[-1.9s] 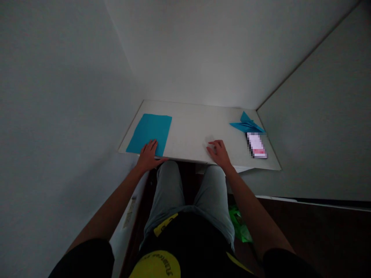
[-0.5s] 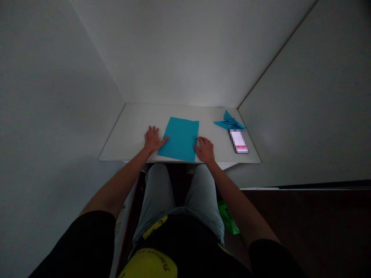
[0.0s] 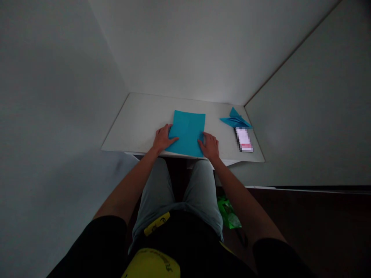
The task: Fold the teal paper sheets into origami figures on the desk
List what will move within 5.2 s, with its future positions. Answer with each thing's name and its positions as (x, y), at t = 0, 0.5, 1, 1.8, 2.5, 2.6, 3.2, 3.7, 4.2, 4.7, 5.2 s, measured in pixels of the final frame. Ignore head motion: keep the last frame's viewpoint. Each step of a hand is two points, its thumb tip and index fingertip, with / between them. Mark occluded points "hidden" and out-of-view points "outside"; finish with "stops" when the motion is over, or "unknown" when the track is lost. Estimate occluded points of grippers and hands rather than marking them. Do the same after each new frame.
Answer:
teal paper sheet (origami boat): (187, 133) (187, 132) (189, 132) (186, 141) (186, 142) (188, 139) (189, 143) (189, 145) (188, 147) (188, 148) (191, 141)
left hand: (178, 138)/(173, 125) (174, 133)/(174, 130) (175, 132)/(173, 128) (172, 129)/(170, 126) (174, 129)/(170, 123) (177, 132)/(174, 128) (184, 156)/(187, 143) (182, 155)/(184, 147) (178, 146)/(183, 144) (174, 157)/(177, 151) (180, 140)/(177, 137)
right hand: (200, 139)/(202, 133) (198, 140)/(203, 132) (202, 134)/(208, 123) (206, 135)/(203, 137) (198, 137)/(200, 135) (199, 136)/(200, 135) (194, 140)/(193, 139) (196, 156)/(195, 148) (200, 147)/(196, 146) (200, 158)/(198, 150) (204, 140)/(206, 137)

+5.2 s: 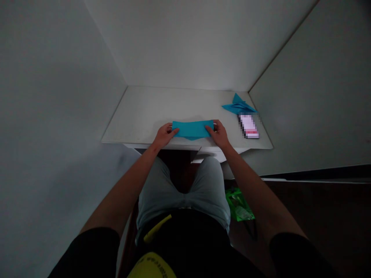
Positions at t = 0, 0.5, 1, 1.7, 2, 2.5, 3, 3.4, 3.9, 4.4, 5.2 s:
teal paper sheet (origami boat): (192, 130) (192, 134) (193, 133) (191, 135) (192, 134) (193, 138) (196, 124) (195, 124) stops
left hand: (180, 129)/(177, 127) (174, 133)/(179, 128) (174, 132)/(179, 129) (178, 132)/(177, 126) (179, 133)/(176, 122) (174, 132)/(179, 131) (179, 129)/(175, 134) (181, 129)/(177, 128) (181, 130)/(178, 130) stops
right hand: (206, 127)/(208, 125) (207, 134)/(204, 134) (209, 139)/(204, 133) (206, 141)/(203, 137) (206, 136)/(206, 124) (209, 135)/(205, 133) (207, 131)/(210, 136) (208, 131)/(210, 126) (206, 131)/(210, 128) stops

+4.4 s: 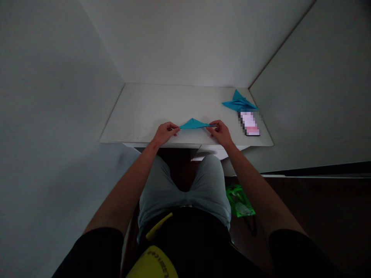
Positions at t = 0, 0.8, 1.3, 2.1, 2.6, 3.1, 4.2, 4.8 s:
left hand: (180, 129)/(177, 129) (180, 130)/(177, 131) (181, 131)/(177, 131) (179, 130)/(177, 130) (182, 130)/(178, 130) (188, 133)/(186, 119) (180, 127)/(180, 121) (178, 126)/(178, 124)
right hand: (206, 128)/(210, 125) (205, 128)/(209, 124) (205, 127)/(210, 124) (202, 125)/(205, 125) (195, 121)/(196, 126) (189, 127)/(192, 129) (196, 124)/(192, 121) (199, 125)/(197, 125)

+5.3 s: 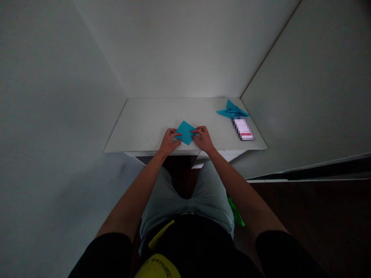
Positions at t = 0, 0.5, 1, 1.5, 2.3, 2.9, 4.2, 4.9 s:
teal paper sheet (origami boat): (185, 132) (186, 139) (187, 140) (189, 147) (193, 140) (193, 133) (193, 134) (193, 137)
left hand: (180, 140)/(181, 135) (182, 145)/(182, 140) (179, 139)/(183, 132) (183, 152)/(187, 144) (186, 135)/(187, 138) (183, 132)/(186, 131) (190, 140)/(190, 142) (189, 135)/(187, 134)
right hand: (193, 135)/(191, 133) (192, 149)/(191, 140) (195, 137)/(191, 130) (194, 157)/(189, 144) (201, 135)/(200, 137) (201, 132)/(204, 125) (192, 143)/(195, 129) (192, 141)/(196, 143)

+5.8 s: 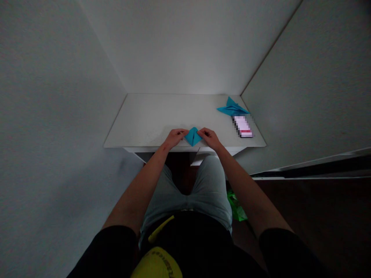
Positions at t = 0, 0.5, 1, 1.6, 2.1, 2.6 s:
teal paper sheet (origami boat): (193, 137) (193, 132) (191, 127) (191, 130) (189, 129) (214, 118)
left hand: (189, 131)/(189, 133) (185, 127)/(185, 130) (178, 122)/(178, 126) (186, 127)/(183, 136) (179, 123)/(180, 132) (179, 124)/(177, 124)
right hand: (197, 132)/(199, 136) (200, 128)/(202, 133) (203, 126)/(205, 131) (197, 131)/(198, 139) (202, 130)/(202, 125) (223, 122)/(222, 122)

